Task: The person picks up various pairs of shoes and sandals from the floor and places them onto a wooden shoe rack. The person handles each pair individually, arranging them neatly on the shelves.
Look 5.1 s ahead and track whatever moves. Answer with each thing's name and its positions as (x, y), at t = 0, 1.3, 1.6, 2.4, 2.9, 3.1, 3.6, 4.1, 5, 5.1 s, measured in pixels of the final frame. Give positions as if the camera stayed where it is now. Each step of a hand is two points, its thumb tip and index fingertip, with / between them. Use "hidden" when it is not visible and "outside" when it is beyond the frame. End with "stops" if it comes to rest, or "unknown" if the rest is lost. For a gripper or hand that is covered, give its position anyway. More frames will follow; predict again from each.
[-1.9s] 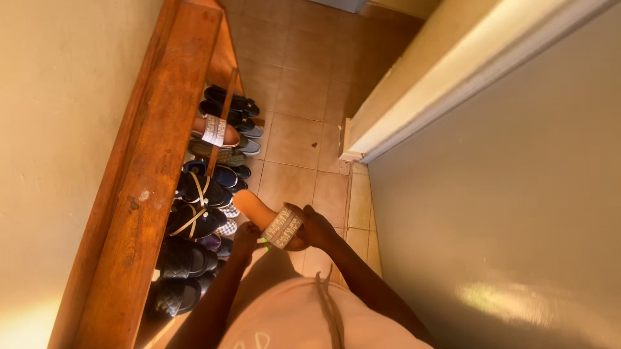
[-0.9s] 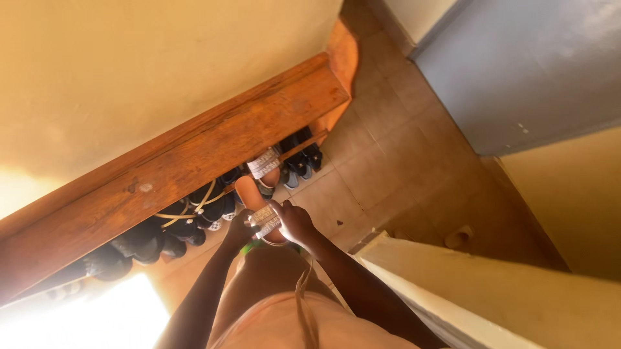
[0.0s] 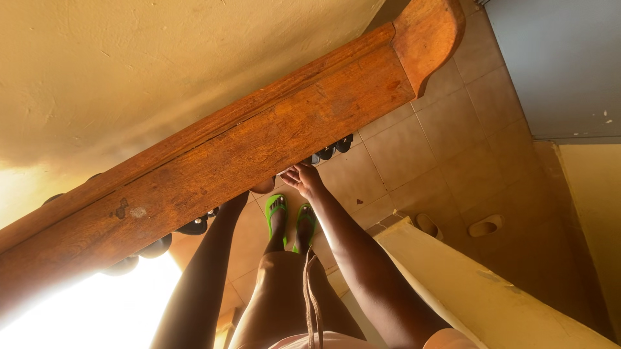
left hand: (250, 168)/(241, 159) (218, 213)/(242, 192) (220, 255)/(243, 229) (170, 343)/(183, 306) outside outside outside outside outside outside
right hand: (292, 160)/(290, 160) (299, 185)/(275, 187) (308, 210)/(281, 215) (229, 279)/(204, 301) outside outside outside outside outside outside

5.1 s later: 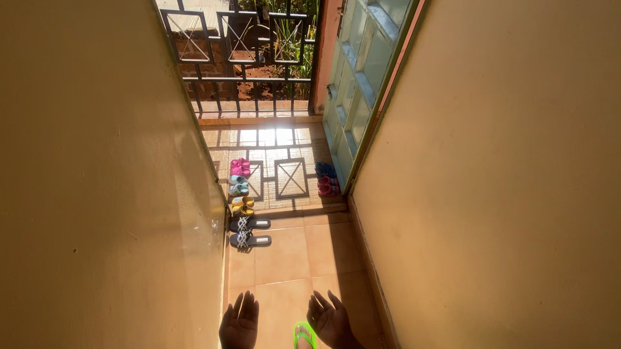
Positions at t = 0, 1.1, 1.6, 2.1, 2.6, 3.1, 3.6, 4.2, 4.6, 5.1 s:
black sandal with rhinestone straps: (249, 240) (249, 240) (249, 240) (251, 239) (256, 227) (257, 194) (255, 175) (251, 194) (255, 252) (300, 343)
left hand: (229, 303)/(241, 292) (215, 204)/(220, 203) (235, 226)/(237, 228) (247, 240)/(239, 243) (249, 228)/(247, 228) (244, 195)/(242, 194) (240, 187)/(236, 187) (247, 206)/(244, 210) (263, 270)/(263, 275) outside
right hand: (329, 292)/(315, 291) (267, 189)/(263, 193) (276, 231)/(276, 232) (267, 233)/(276, 235) (280, 218)/(281, 224) (283, 188)/(286, 191) (280, 157)/(281, 157) (268, 165)/(266, 165) (250, 207)/(248, 210) (263, 293)/(260, 302)

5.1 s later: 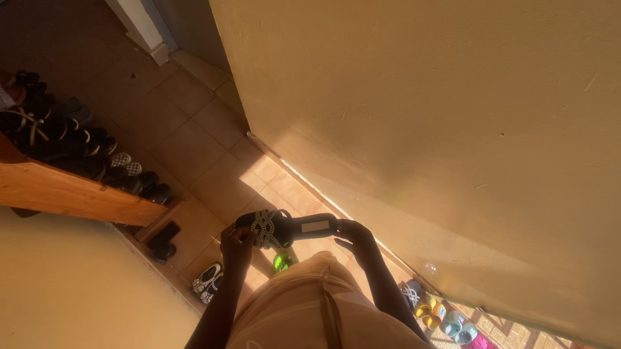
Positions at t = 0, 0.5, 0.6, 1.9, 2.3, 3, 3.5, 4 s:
black sandal with rhinestone straps: (285, 228) (236, 189) (232, 181) (93, 73) (74, 25) outside outside outside
left hand: (256, 233)/(251, 234) (213, 209)/(210, 212) (210, 201)/(207, 205) (83, 98)/(79, 101) (45, 56)/(49, 61) (4, 3)/(14, 5) outside outside
right hand: (343, 231)/(338, 224) (291, 166)/(284, 170) (286, 157)/(280, 162) (145, 61)/(149, 59) (124, 10)/(126, 8) outside outside outside

